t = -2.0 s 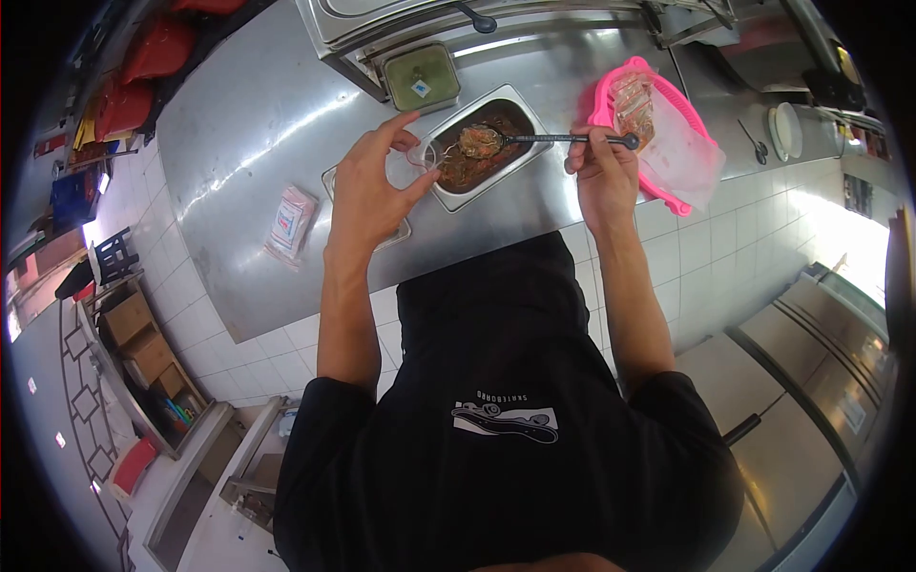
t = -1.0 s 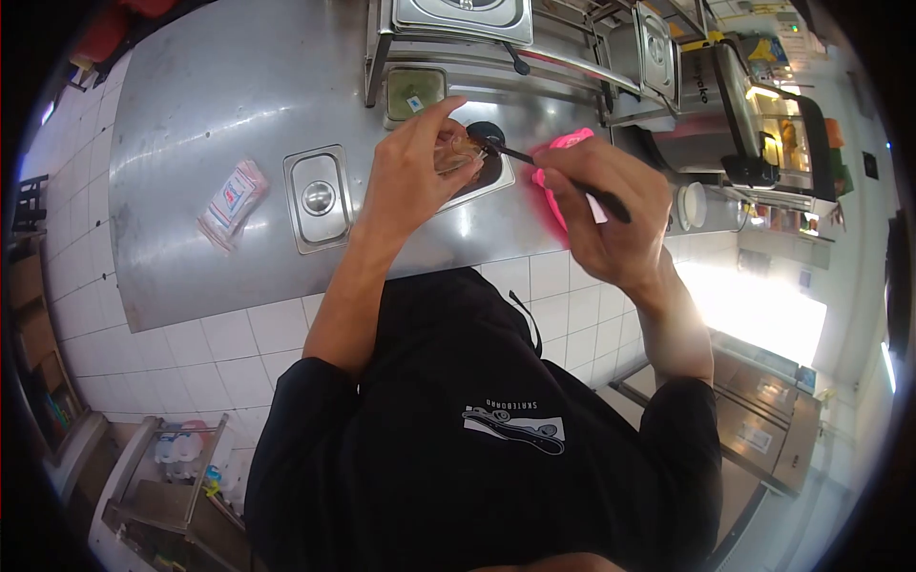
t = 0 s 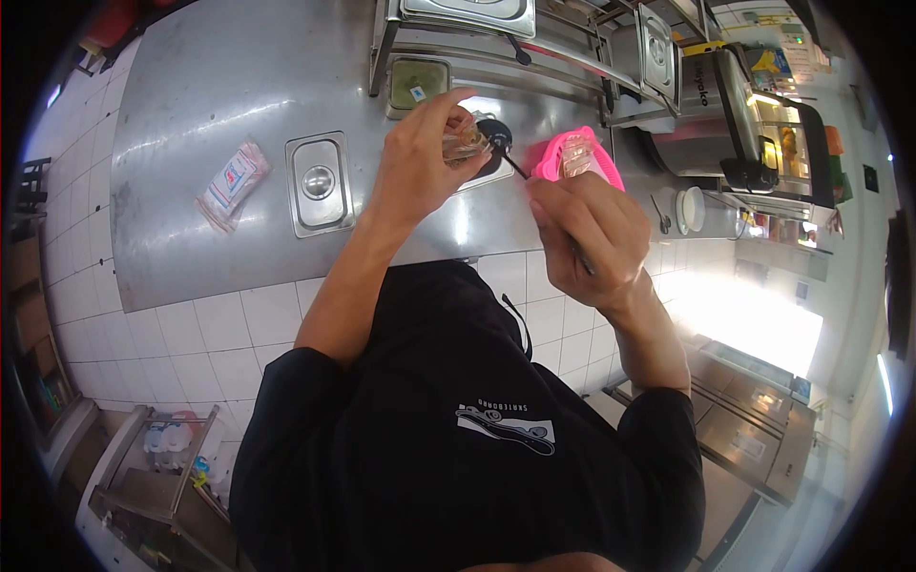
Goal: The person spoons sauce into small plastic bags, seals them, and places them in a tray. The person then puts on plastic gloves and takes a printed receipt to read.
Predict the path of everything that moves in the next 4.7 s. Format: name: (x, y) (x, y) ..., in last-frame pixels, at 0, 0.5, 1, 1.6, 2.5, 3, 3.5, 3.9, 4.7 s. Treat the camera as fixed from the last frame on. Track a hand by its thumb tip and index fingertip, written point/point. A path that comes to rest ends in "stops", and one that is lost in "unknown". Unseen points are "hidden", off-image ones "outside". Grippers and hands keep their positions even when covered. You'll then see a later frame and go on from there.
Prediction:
black ladle: (512, 163) (515, 171) (533, 155) (523, 150) (523, 150) (523, 150) (523, 150) (523, 150) hidden
small clear plastic sauce bag: (461, 144) (465, 144) (470, 137) (477, 145) (661, 318) (667, 370) (658, 341) (653, 271) (620, 188)
left hand: (484, 151)/(473, 90) (487, 152)/(478, 97) (487, 150)/(478, 97) (504, 154)/(478, 134) (677, 295)/(670, 297) (677, 357)/(675, 354) (666, 336)/(661, 333) (650, 266)/(644, 267) (623, 195)/(617, 183)
right hand: (538, 206)/(537, 189) (538, 207)/(539, 190) (564, 174)/(566, 165) (528, 175)/(569, 139) (679, 309)/(674, 306) (680, 359)/(677, 358) (666, 331)/(664, 332) (663, 264)/(658, 263) (695, 269)/(695, 264)

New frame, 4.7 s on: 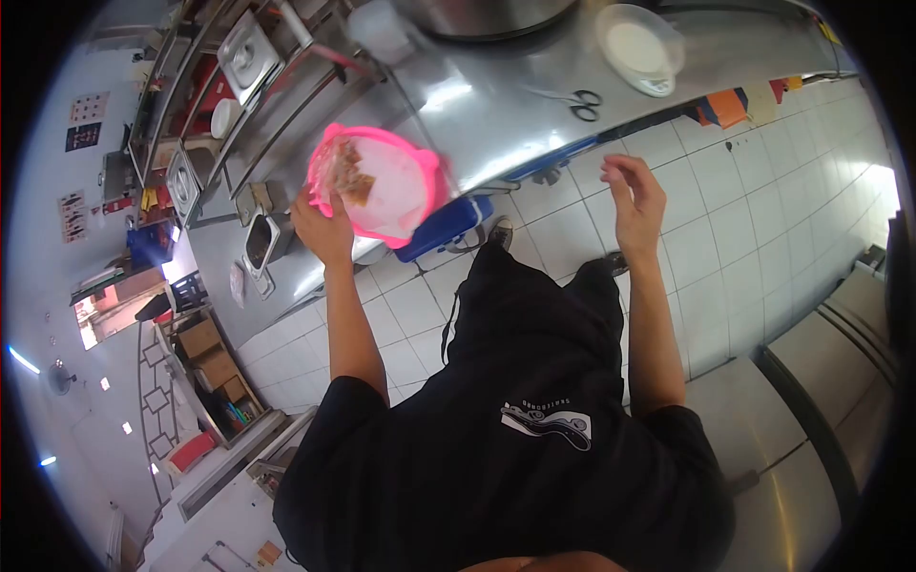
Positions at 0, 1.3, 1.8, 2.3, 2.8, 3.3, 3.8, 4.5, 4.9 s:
right hand: (607, 167)/(605, 156) (878, 216)/(876, 217) unknown

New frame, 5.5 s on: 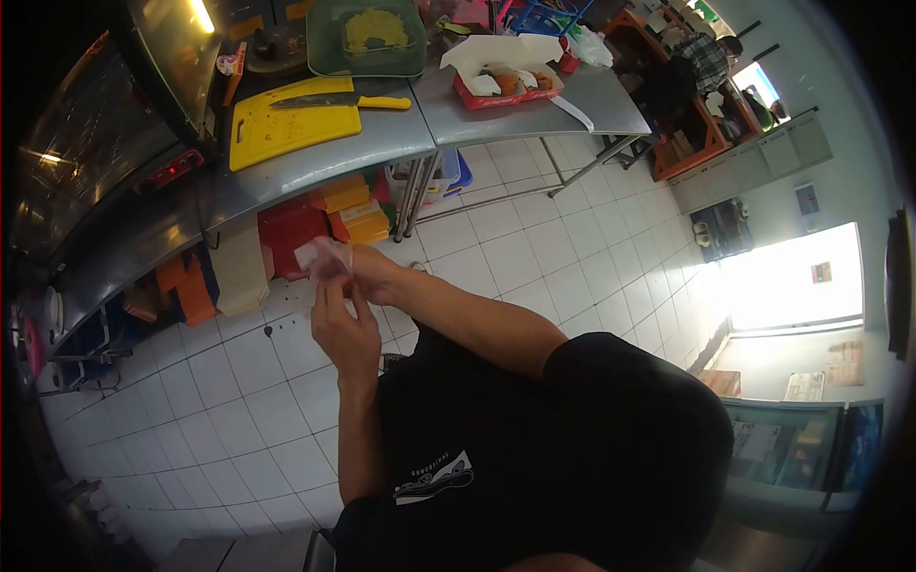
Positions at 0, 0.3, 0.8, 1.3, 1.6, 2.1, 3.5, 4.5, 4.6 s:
left hand: (352, 280)/(348, 275) (358, 277)/(355, 273) (363, 281)/(359, 279) (364, 283)/(360, 283) (367, 280)/(363, 281) (392, 278)/(387, 274) (347, 300)/(362, 278) (732, 251)/(733, 254) (730, 254)/(731, 258)
right hand: (323, 229)/(314, 260) (337, 224)/(316, 245) (335, 226)/(311, 249) (332, 228)/(303, 254) (334, 227)/(302, 254) (317, 233)/(296, 218) (328, 185)/(250, 229) (779, 262)/(773, 214) (780, 249)/(769, 213)

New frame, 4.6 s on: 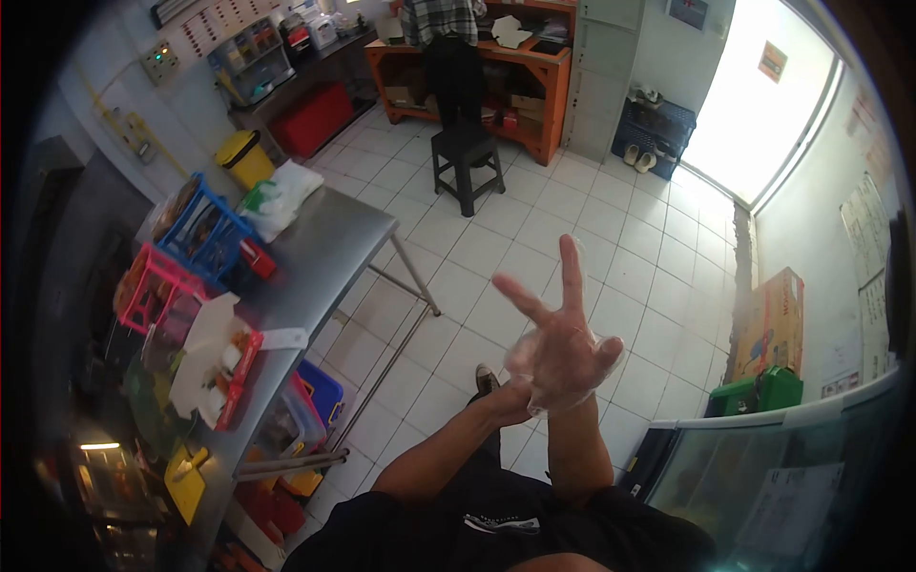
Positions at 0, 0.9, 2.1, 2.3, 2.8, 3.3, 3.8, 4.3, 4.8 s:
left hand: (554, 379)/(579, 360) (499, 208)/(496, 208) (491, 146)/(495, 145) (523, 139)/(525, 140) (474, 6)/(474, 3) stops
right hand: (644, 329)/(557, 238) (617, 62)/(595, 68) (518, 3)/(508, 5) (516, 2)/(507, 3) (502, 2)/(496, 4) outside outside outside outside

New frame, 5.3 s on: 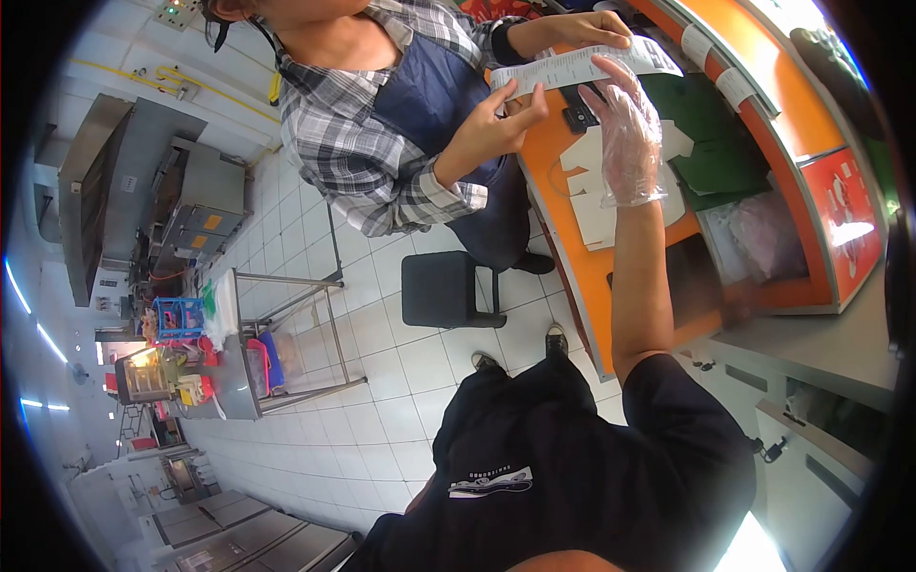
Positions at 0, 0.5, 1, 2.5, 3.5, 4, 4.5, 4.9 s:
printed paper receipt: (580, 67) (575, 96) (591, 219) outside (240, 564) (210, 528) (177, 500) (181, 503)
left hand: (498, 81)/(518, 67) (494, 112)/(510, 96) (428, 443)/(427, 438) outside (250, 553)/(253, 552) (224, 523)/(228, 524) (201, 508)/(204, 505) (203, 507)/(204, 503)
right hand: (615, 84)/(599, 58) (629, 106)/(612, 80) (678, 182)/(654, 137) outside outside (218, 542)/(220, 536) (180, 488)/(180, 481) (179, 486)/(179, 482)

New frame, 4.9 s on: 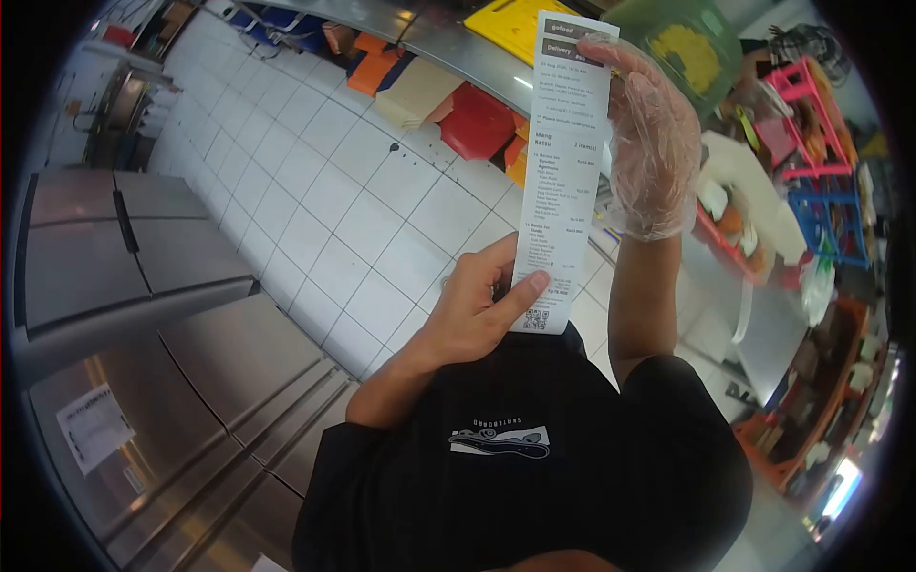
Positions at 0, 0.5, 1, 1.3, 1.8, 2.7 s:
printed paper receipt: (563, 172) (544, 176) outside outside outside outside
left hand: (543, 272)/(555, 250) (539, 261)/(544, 237) (437, 34)/(447, 34) outside outside outside
right hand: (638, 74)/(590, 48) (609, 75)/(560, 53) outside outside outside outside

